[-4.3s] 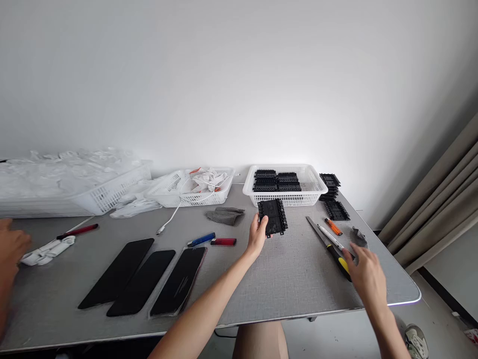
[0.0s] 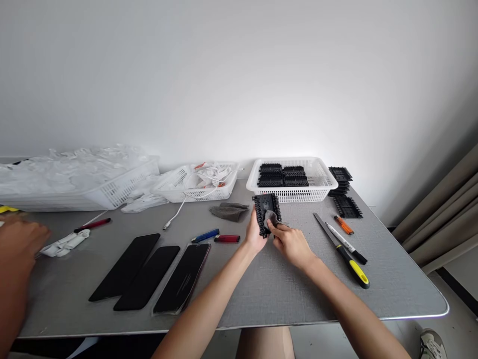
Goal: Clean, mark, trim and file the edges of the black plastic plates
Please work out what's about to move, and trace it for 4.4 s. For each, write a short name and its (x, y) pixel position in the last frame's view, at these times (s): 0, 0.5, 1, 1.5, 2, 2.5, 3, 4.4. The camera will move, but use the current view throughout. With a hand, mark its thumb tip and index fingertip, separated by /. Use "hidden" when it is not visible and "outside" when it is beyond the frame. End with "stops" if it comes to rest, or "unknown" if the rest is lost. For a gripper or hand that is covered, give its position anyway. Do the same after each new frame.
black ribbed plastic plate: (267, 212) (270, 214) (275, 223) (273, 219) (270, 216) (277, 227) (264, 212) (259, 218)
grey wiping cloth: (271, 220) (285, 241) (283, 212) (275, 225) (288, 228) (281, 212) (268, 228) (282, 225)
left hand: (257, 206)/(269, 207) (259, 206)/(272, 205) (270, 212)/(283, 214) (263, 207)/(274, 210) (262, 206)/(277, 206) (272, 213)/(281, 211) (253, 205)/(266, 206) (257, 202)/(256, 205)
right hand: (277, 237)/(267, 221) (287, 226)/(276, 227) (280, 225)/(273, 210) (276, 234)/(262, 227) (296, 220)/(285, 213) (282, 229)/(273, 210) (271, 246)/(258, 236) (284, 234)/(277, 230)

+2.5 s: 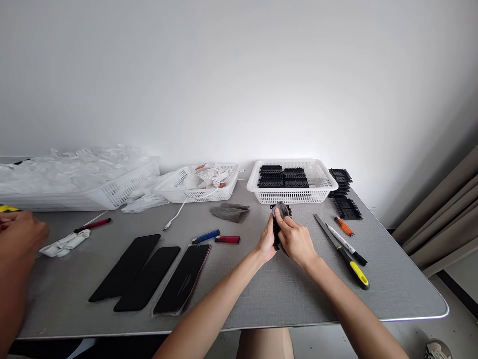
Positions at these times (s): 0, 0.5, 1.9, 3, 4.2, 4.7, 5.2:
black ribbed plastic plate: (277, 227) (264, 213) (260, 219) (255, 214) (276, 229) (277, 226) (277, 222)
grey wiping cloth: (282, 212) (269, 229) (282, 226) (265, 231) (288, 207) (303, 212) (299, 226)
left hand: (272, 214)/(282, 211) (253, 206)/(266, 206) (258, 203)/(257, 206) (244, 205)/(246, 209) (262, 213)/(274, 217) (271, 217)/(276, 220) (285, 226)/(280, 223)
right hand: (282, 230)/(273, 211) (271, 247)/(258, 237) (284, 234)/(277, 231) (267, 252)/(257, 236) (287, 227)/(280, 205) (307, 217)/(302, 197) (305, 214)/(297, 204)

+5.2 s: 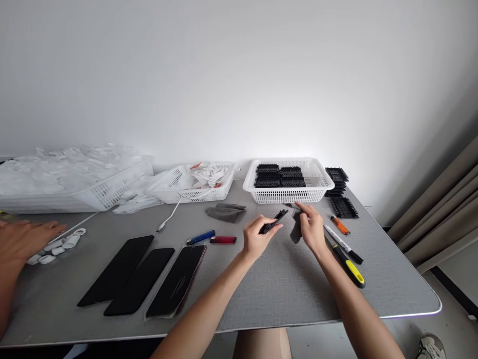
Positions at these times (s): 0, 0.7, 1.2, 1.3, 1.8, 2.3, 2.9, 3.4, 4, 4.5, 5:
black ribbed plastic plate: (273, 221) (277, 216) (263, 217) (263, 217) (260, 217) (260, 217) (265, 225) (264, 221) (262, 219) (259, 217) (272, 226)
grey wiping cloth: (296, 225) (290, 208) (278, 228) (282, 226) (284, 222) (289, 215) (273, 214) (274, 219) (271, 228) (266, 232) (283, 206)
left hand: (281, 225)/(276, 223) (277, 239)/(253, 196) (243, 206)/(264, 202) (240, 205)/(263, 201) (241, 202)/(263, 199) (241, 202)/(264, 200) (254, 207)/(270, 203) (251, 207)/(268, 205) (248, 206)/(265, 206) (243, 207)/(262, 204) (257, 208)/(280, 210)
right hand: (302, 214)/(293, 203) (294, 213)/(289, 205) (283, 219)/(279, 217) (287, 215)/(282, 217) (290, 223)/(280, 215) (291, 221)/(283, 208) (268, 232)/(259, 226) (280, 223)/(273, 214) (282, 229)/(269, 221) (283, 234)/(270, 237) (293, 220)/(283, 209)

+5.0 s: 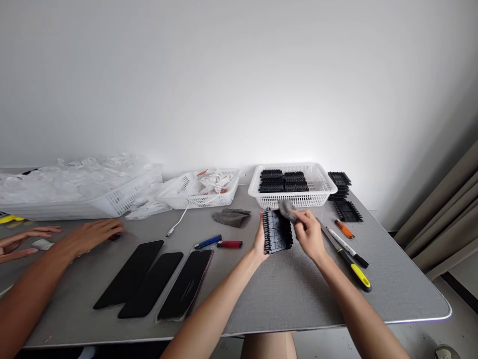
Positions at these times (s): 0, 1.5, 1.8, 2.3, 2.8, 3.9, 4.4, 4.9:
black ribbed plastic plate: (277, 230) (276, 233) (272, 230) (274, 231) (265, 223) (267, 225) (261, 221) (264, 223)
grey wiping cloth: (288, 210) (287, 217) (281, 223) (287, 218) (273, 228) (270, 225) (271, 237) (276, 232)
left hand: (263, 212)/(285, 214) (267, 213)/(284, 216) (261, 210)/(278, 211) (265, 213)/(285, 213) (254, 210)/(270, 209) (253, 209)/(269, 210) stops
right hand: (298, 224)/(288, 213) (285, 233)/(274, 217) (285, 235)/(272, 232) (288, 232)/(277, 216) (280, 239)/(269, 232) (276, 242)/(264, 226) (278, 244)/(267, 244) (279, 244)/(271, 245)

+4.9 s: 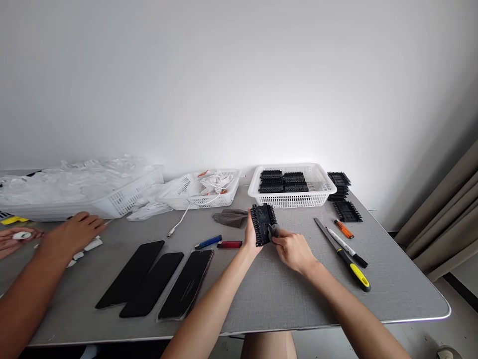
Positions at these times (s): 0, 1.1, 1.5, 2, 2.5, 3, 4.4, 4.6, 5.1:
black ribbed plastic plate: (264, 223) (269, 225) (273, 227) (271, 219) (293, 214) stops
grey wiping cloth: (275, 232) (378, 254) stops
white marker with black cap: (346, 246) (346, 246) (343, 240) (305, 226) (317, 222) (319, 217) (314, 221) stops
left hand: (250, 209)/(265, 210) (252, 211)/(272, 209) (254, 211)/(275, 213) (271, 221)/(259, 208) (286, 232)/(272, 212) (288, 229)/(288, 218) (286, 226)/(285, 215) stops
right hand: (279, 244)/(271, 246) (348, 242)/(345, 240) (344, 237)/(343, 237) (295, 217)/(298, 223) (304, 217)/(315, 220) (312, 212)/(316, 219) (299, 224)/(304, 239) stops

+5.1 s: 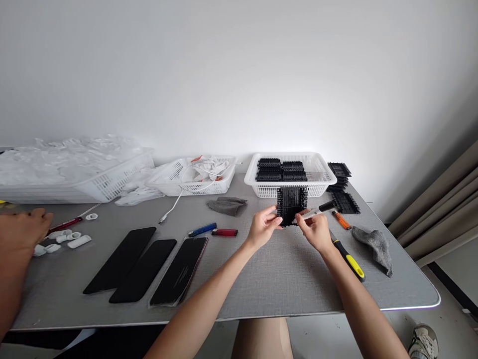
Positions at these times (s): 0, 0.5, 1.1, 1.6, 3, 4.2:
black ribbed plastic plate: (291, 205) (292, 205) (291, 206) (292, 207) (298, 216) (287, 205)
white marker with black cap: (314, 211) (315, 211) (321, 228) (320, 228) (324, 225) (342, 230)
left hand: (285, 218)/(283, 204) (286, 219)/(284, 205) (286, 218)/(284, 207) (287, 219)/(285, 208) (294, 226)/(294, 215) (282, 215)/(278, 204)
right hand: (296, 215)/(300, 229) (297, 214)/(301, 227) (300, 217)/(298, 216) (299, 217)/(297, 215) (310, 209)/(309, 201) (340, 229)/(338, 221)

